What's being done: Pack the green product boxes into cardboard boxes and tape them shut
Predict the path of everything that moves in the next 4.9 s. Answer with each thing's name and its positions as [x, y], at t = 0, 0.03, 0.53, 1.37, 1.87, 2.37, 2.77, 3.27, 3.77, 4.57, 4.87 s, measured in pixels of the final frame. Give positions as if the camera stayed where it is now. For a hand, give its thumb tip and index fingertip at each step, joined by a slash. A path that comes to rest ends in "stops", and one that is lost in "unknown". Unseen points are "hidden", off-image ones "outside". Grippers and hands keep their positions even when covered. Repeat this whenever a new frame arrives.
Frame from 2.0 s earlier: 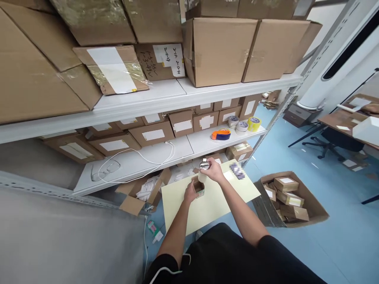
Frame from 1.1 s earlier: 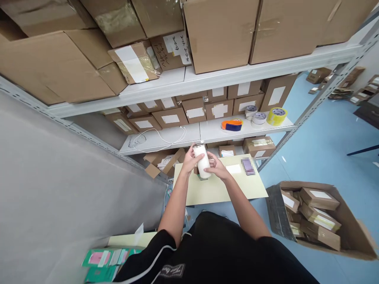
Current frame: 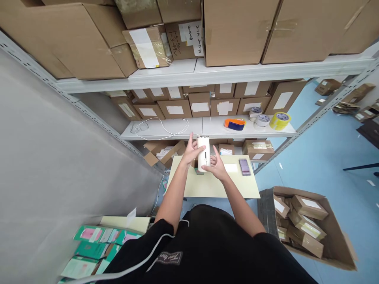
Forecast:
white tumbler with lid: [204, 154] [204, 154] [200, 155] [195, 157] [199, 162] [198, 164] hidden hidden hidden hidden hidden
green product box with white top: [197, 168] [197, 168] [197, 168] [196, 167] [198, 165] [198, 166] [197, 165] [197, 166] [198, 166] [175, 159] [175, 158]
left hand: [206, 147]/[192, 132] [206, 147]/[191, 132] [201, 146]/[196, 137] [195, 155]/[191, 147] [198, 166]/[197, 158] [192, 160]/[194, 159] [194, 165]/[195, 158] [193, 169]/[196, 163] [195, 167]/[196, 161] [173, 158]/[171, 153] [184, 156]/[185, 149]
right hand: [202, 167]/[214, 146] [202, 167]/[214, 146] [197, 165]/[208, 148] [199, 163]/[201, 163] unknown

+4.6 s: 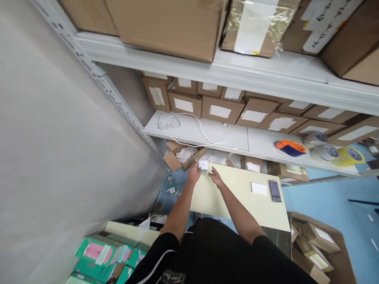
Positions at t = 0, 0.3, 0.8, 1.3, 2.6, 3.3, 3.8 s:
orange and blue tape dispenser: [290, 148] [290, 148] [290, 148] [278, 144] [264, 209] [271, 210] [271, 210]
left hand: [203, 167]/[200, 160] [222, 171]/[223, 162] [255, 178]/[259, 170] [255, 181]/[253, 173] [241, 197]/[241, 191] [189, 245]/[186, 231] outside
right hand: [207, 172]/[209, 167] [237, 177]/[240, 170] [292, 160]/[296, 151] [283, 151]/[283, 144] [270, 213]/[270, 208] [221, 218]/[219, 205] outside/[168, 263]

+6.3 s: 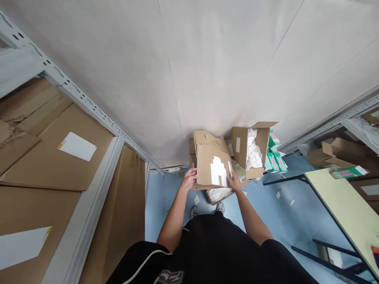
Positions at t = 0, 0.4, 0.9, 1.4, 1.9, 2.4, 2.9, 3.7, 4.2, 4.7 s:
cardboard shipping box with white label patches: [212, 162] [211, 165] [243, 179] [350, 227] outside outside outside outside outside outside
left hand: [199, 176]/[196, 171] [192, 184]/[192, 176] [200, 193]/[198, 176] [270, 220]/[261, 198] [315, 209]/[310, 196] [338, 191]/[337, 185] [374, 193]/[372, 187] outside unknown
right hand: [226, 176]/[230, 171] [226, 188]/[225, 182] [268, 196]/[266, 185] [362, 266]/[357, 248] outside outside outside outside outside outside

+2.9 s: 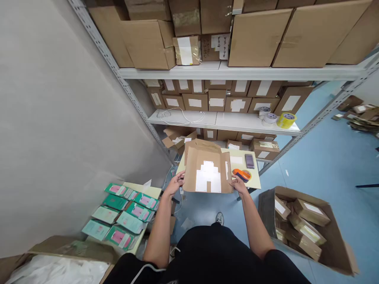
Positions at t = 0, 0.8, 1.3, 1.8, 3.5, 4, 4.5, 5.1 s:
cardboard shipping box with white label patches: [207, 168] [214, 151] [216, 151] [214, 148] [205, 152] [205, 154] [203, 154] [203, 157]
left hand: [185, 182]/[187, 172] [220, 157]/[217, 150] unknown
right hand: [229, 182]/[230, 177] [224, 168]/[223, 164] [234, 161]/[233, 159] [231, 162]/[231, 161] [221, 155]/[219, 149] [219, 158]/[219, 151] [212, 156]/[216, 158] [214, 162]/[217, 158]

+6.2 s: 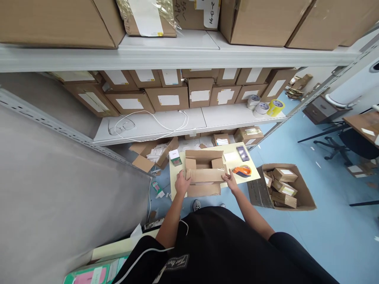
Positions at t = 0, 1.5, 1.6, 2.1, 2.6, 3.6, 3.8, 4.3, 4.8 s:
orange and blue tape dispenser: [242, 171] [240, 169] [240, 170] [242, 170] [231, 164] [221, 166] [217, 167] [216, 170] [217, 167]
cardboard shipping box with white label patches: [204, 171] [209, 171] [209, 171] [213, 171] [214, 170] [211, 174] stops
left hand: [190, 177]/[184, 169] [193, 169]/[188, 161] [196, 168]/[189, 162] [199, 167]/[191, 163] [201, 165]/[194, 163] [206, 156]/[207, 156] [212, 150]/[213, 150] [219, 155]/[217, 155] [218, 152]/[215, 153]
right hand: [223, 174]/[226, 168] [243, 171]/[242, 168] [243, 173]/[243, 171] [244, 172]/[245, 170] [236, 168]/[234, 165] unknown

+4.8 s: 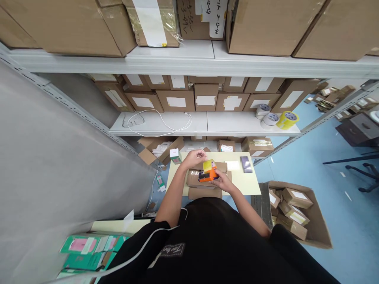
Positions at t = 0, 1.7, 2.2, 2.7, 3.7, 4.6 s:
orange and blue tape dispenser: [208, 173] [202, 170] [203, 171] [212, 173] [245, 176] [254, 185]
cardboard shipping box with white label patches: [204, 180] [204, 180] [203, 178] [206, 178] [213, 177] [213, 175]
right hand: [208, 181]/[211, 176] [202, 171]/[210, 171] [203, 171]/[212, 171] [211, 173]/[220, 173] [242, 174]/[248, 173] [237, 173]/[236, 175]

